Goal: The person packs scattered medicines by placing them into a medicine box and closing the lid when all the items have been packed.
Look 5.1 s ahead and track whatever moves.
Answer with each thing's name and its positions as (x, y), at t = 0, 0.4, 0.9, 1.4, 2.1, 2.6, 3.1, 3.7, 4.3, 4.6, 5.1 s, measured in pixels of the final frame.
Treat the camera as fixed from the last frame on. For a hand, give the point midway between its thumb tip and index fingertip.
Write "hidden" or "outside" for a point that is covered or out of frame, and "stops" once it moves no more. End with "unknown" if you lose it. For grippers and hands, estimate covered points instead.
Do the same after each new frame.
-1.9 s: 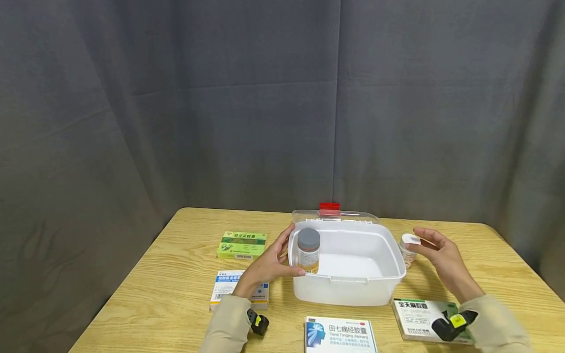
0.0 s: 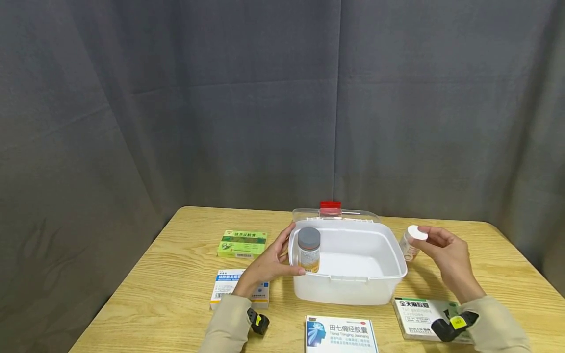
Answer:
small white pill bottle: (412, 243) (416, 240) (420, 231) (420, 227) (397, 227) (368, 233) (351, 240) (332, 248) (319, 255) (316, 256) (312, 257)
right hand: (406, 230) (411, 226) (416, 218) (417, 212) (395, 214) (367, 220) (349, 226) (330, 235) (317, 249) (314, 251) (310, 254)

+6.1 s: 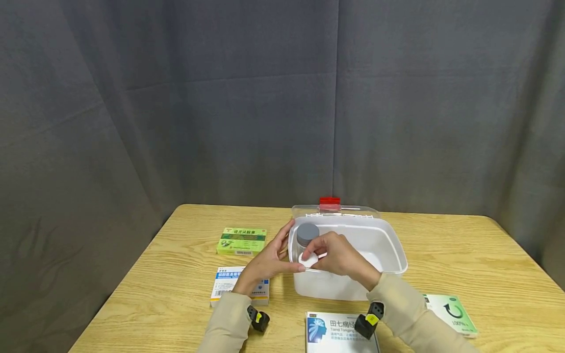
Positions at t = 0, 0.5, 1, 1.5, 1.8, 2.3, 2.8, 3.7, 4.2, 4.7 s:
right hand: (307, 259) (309, 262) (313, 261) (324, 248) (341, 244) (359, 247) (394, 254) (435, 265) (452, 274) (449, 282)

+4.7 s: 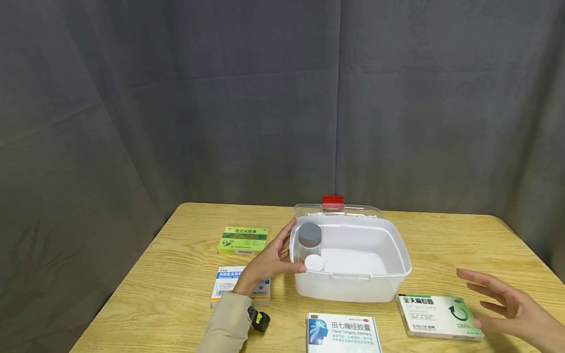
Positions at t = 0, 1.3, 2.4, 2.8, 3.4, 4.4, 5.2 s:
white and green medicine carton: (440, 317) (439, 316) (457, 302) (466, 290) (469, 275) (434, 249) (391, 237)
right hand: (454, 284) (443, 307) (462, 298) (470, 289) (475, 275) (441, 251) (401, 239)

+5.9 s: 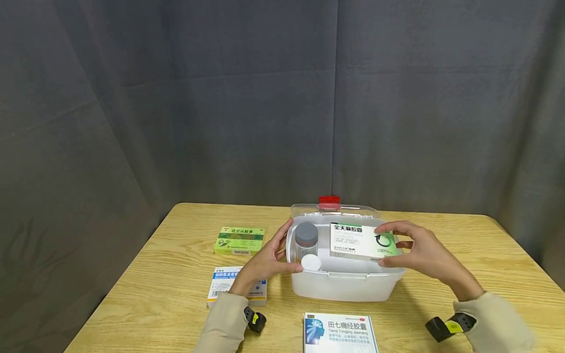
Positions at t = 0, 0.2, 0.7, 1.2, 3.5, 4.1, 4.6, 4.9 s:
white and green medicine carton: (365, 242) (359, 242) (353, 247) (348, 254) (347, 267) (351, 267) stops
right hand: (373, 243) (370, 244) (363, 248) (356, 253) (353, 256) (351, 233) (354, 225) (355, 228)

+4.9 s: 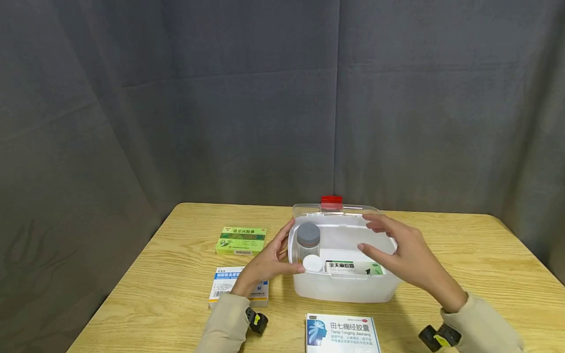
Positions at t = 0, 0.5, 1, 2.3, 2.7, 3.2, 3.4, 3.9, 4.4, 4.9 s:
white medicine carton with blue head graphic: (343, 335) (343, 335) (343, 335) (343, 335) (342, 336) (343, 336) (344, 335) (343, 334) (346, 328) (354, 307)
right hand: (357, 228) (371, 242) (376, 282) (359, 322) (357, 329) (357, 330) (358, 330) (360, 327) (364, 322) (376, 308)

